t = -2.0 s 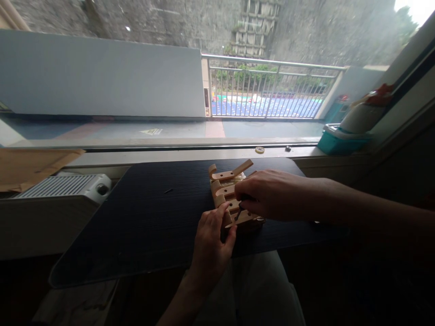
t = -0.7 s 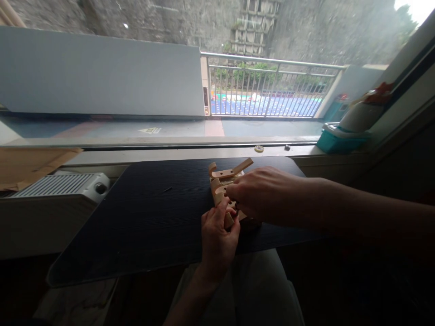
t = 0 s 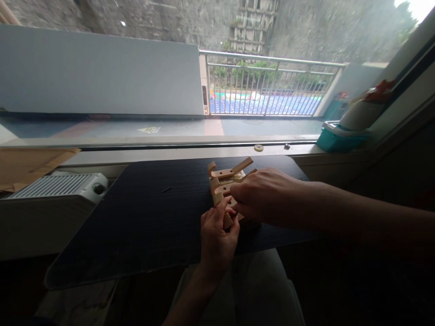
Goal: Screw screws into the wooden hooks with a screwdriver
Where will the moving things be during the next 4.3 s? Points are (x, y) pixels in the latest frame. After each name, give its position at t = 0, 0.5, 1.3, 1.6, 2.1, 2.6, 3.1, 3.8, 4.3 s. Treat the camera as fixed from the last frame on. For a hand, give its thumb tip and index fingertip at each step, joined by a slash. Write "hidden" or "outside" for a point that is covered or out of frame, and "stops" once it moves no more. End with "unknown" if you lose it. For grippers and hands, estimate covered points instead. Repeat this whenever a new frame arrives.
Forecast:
black-handled screwdriver: hidden hidden (238, 202) (242, 201) (251, 199) (245, 200) (241, 201) (235, 201) (233, 196)
left hand: (232, 218)/(232, 203) (232, 217)/(232, 200) (232, 218)/(231, 199) (229, 224)/(232, 199) (224, 221)/(226, 199) (223, 236)/(229, 225) (227, 223)/(219, 213) (227, 218)/(220, 197) (227, 223)/(210, 199)
right hand: (240, 205)/(240, 207) (243, 205)/(241, 208) (237, 204)/(242, 208) (238, 199)/(251, 201) (254, 201)/(262, 207) (245, 204)/(251, 207) (240, 204)/(247, 209) (237, 205)/(234, 206) (233, 196)/(233, 196)

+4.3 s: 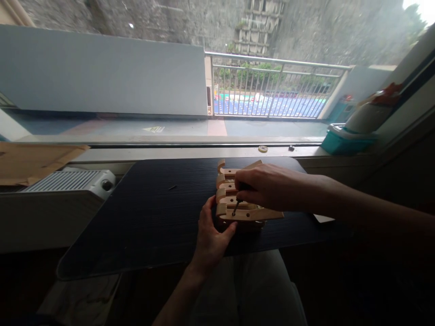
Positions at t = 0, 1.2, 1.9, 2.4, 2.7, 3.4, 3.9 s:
black-handled screwdriver: (240, 195) (239, 196) (239, 196) (240, 195) (241, 195) (239, 158) (235, 156)
wooden hook: (246, 215) (247, 214) (247, 214) (247, 213) (248, 214) (248, 214) (239, 167)
left hand: (232, 222)/(216, 198) (224, 218)/(219, 203) (224, 218)/(219, 203) (224, 219)/(219, 203) (229, 224)/(218, 201) (232, 189)/(226, 168) (229, 182)/(224, 163)
right hand: (241, 195)/(240, 195) (244, 193)/(243, 196) (247, 193)/(245, 200) (246, 194)/(243, 199) (243, 192)/(247, 197) (239, 153)/(239, 156) (232, 154)/(231, 155)

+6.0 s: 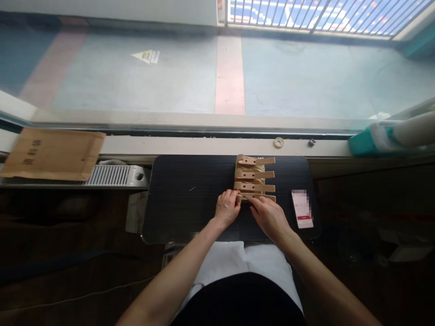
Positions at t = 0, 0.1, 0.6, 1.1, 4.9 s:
left hand: (238, 202)/(240, 194) (237, 200)/(240, 194) (237, 196)/(241, 194) (236, 203)/(233, 192) (237, 220)/(239, 200)

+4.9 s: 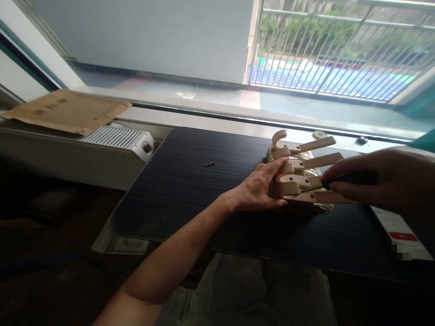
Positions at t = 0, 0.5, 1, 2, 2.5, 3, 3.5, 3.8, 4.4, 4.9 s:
wooden hook: (311, 197) (311, 197) (304, 194) (306, 191) (315, 195) (312, 196) (306, 196) (302, 193) (295, 190) (288, 191)
left hand: (286, 204)/(293, 159) (288, 204)/(290, 168) (290, 198)/(294, 183) (288, 201)/(291, 185) (286, 204)/(291, 183) (285, 201)/(291, 182) (282, 201)/(291, 182) (283, 203)/(293, 182) (287, 200)/(289, 184) (287, 201)/(287, 188)

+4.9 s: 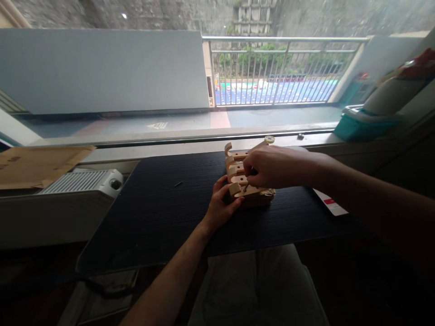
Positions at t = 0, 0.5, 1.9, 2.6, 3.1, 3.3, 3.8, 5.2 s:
black-handled screwdriver: (250, 177) (251, 172) (249, 172) (249, 171) (248, 171) (247, 168) stops
right hand: (250, 178)/(254, 181) (257, 172)/(257, 177) (251, 172)/(250, 176) (247, 171)/(247, 174) (249, 170)/(246, 173) (244, 168)/(243, 167) (247, 167)/(248, 169) (243, 163)/(247, 164)

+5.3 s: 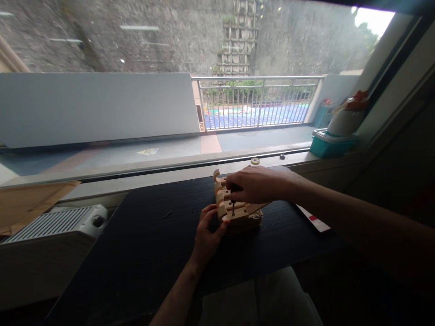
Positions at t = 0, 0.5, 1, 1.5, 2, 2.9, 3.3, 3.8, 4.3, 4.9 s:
black-handled screwdriver: (234, 195) (232, 197) (234, 196) (234, 197) (234, 197) (234, 193) (238, 184) (236, 192) stops
right hand: (230, 196)/(231, 194) (229, 196)/(232, 195) (231, 193)/(231, 192) (231, 196)/(233, 197) (235, 196)/(233, 198) (228, 191)/(232, 191) (232, 186)/(235, 187) (230, 193)/(235, 192) (228, 192)/(232, 191) (227, 191)/(229, 188)

